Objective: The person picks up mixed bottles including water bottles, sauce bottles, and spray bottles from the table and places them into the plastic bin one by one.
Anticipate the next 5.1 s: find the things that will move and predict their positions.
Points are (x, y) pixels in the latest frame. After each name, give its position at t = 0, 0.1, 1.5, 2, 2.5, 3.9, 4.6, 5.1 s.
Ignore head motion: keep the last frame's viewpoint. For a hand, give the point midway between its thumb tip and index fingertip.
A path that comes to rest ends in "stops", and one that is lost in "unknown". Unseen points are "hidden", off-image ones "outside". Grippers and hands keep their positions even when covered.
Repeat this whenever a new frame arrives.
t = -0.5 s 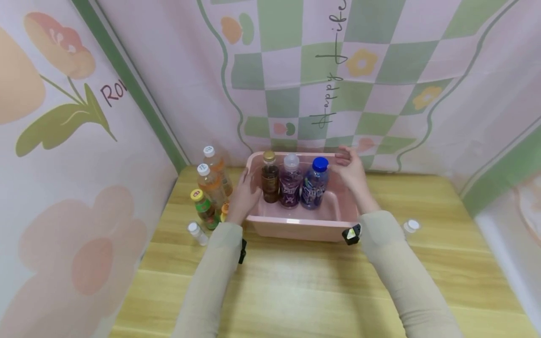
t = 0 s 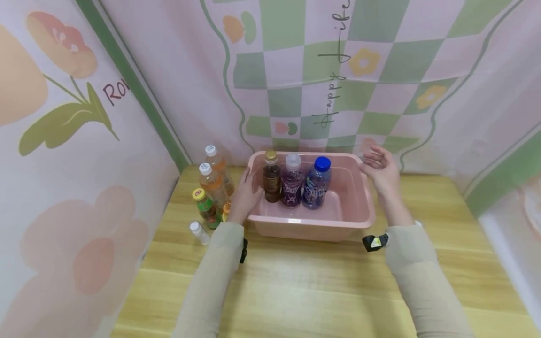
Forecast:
small clear bottle with white cap: (407, 232) (407, 232) (407, 232) (404, 232) (405, 231) (408, 194) (386, 171) (358, 168)
right hand: (376, 157) (381, 158) (428, 205) (423, 216) (424, 218) (434, 177) (411, 154) (378, 146)

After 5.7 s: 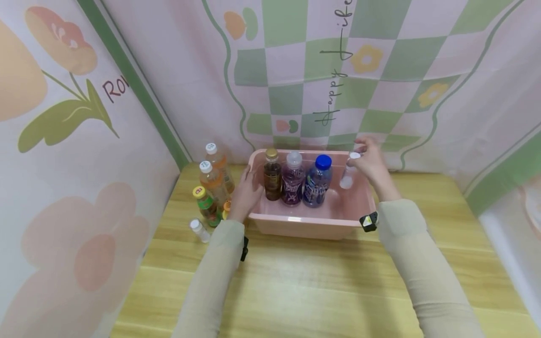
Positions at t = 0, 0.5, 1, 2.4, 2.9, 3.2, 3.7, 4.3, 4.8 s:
small clear bottle with white cap: (350, 171) (341, 172) (339, 176) (333, 188) stops
right hand: (362, 152) (355, 156) (351, 162) (345, 175) (345, 177) (345, 176) (345, 166) (355, 156) (362, 163)

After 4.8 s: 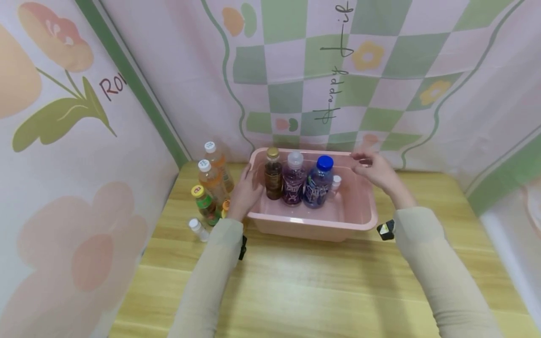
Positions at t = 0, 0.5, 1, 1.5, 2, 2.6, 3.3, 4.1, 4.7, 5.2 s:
orange drink bottle with white cap: (213, 183) (213, 183) (213, 183) (213, 183) (213, 183) (213, 183) (213, 183) (216, 185) (218, 181) (221, 173)
left hand: (271, 175) (270, 175) (270, 175) (271, 175) (269, 173) (263, 169) (224, 153) (218, 161) (220, 158) (220, 139)
right hand: (363, 162) (368, 172) (365, 178) stops

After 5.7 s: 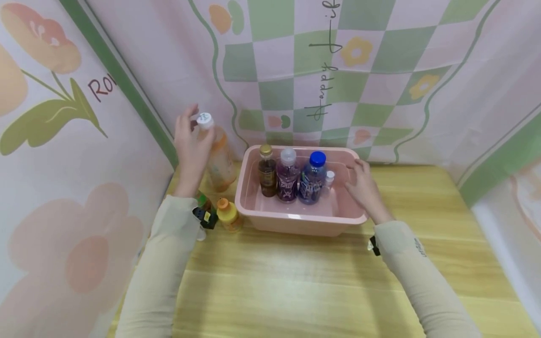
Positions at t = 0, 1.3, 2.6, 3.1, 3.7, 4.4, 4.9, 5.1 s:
orange drink bottle with white cap: (217, 157) (276, 185) (262, 190) stops
left hand: (217, 116) (292, 152) (272, 164) (273, 162) (272, 160) (260, 152) (230, 144) (222, 142)

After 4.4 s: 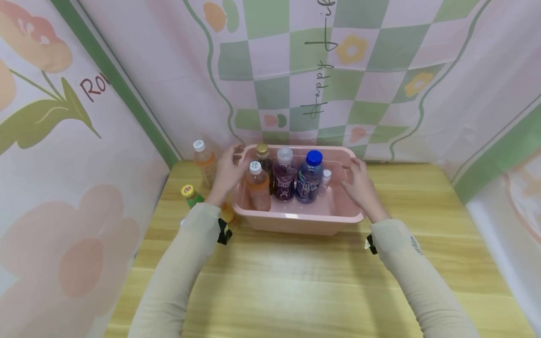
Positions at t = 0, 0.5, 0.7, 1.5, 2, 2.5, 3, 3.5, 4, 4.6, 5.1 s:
orange drink bottle with white cap: (207, 165) (207, 165) (207, 165) (209, 169) (209, 168) (210, 168) (212, 171) (209, 170) (216, 146) (221, 128) (247, 126)
left hand: (257, 151) (226, 143) (218, 142) (209, 145) (210, 144) (211, 145) (214, 148) (212, 137) (218, 113) (229, 89) (255, 81)

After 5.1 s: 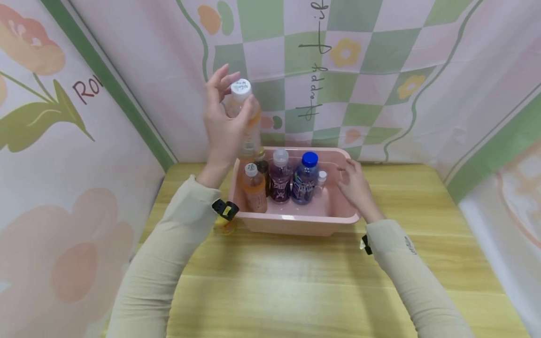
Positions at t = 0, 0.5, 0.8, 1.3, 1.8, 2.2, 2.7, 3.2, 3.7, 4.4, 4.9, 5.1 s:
orange drink bottle with white cap: (247, 123) (277, 142) (289, 160) (295, 181) (290, 190) (283, 192) (277, 192) stops
left hand: (252, 81) (288, 99) (307, 120) (316, 144) (308, 158) (299, 163) (291, 163) (291, 165) stops

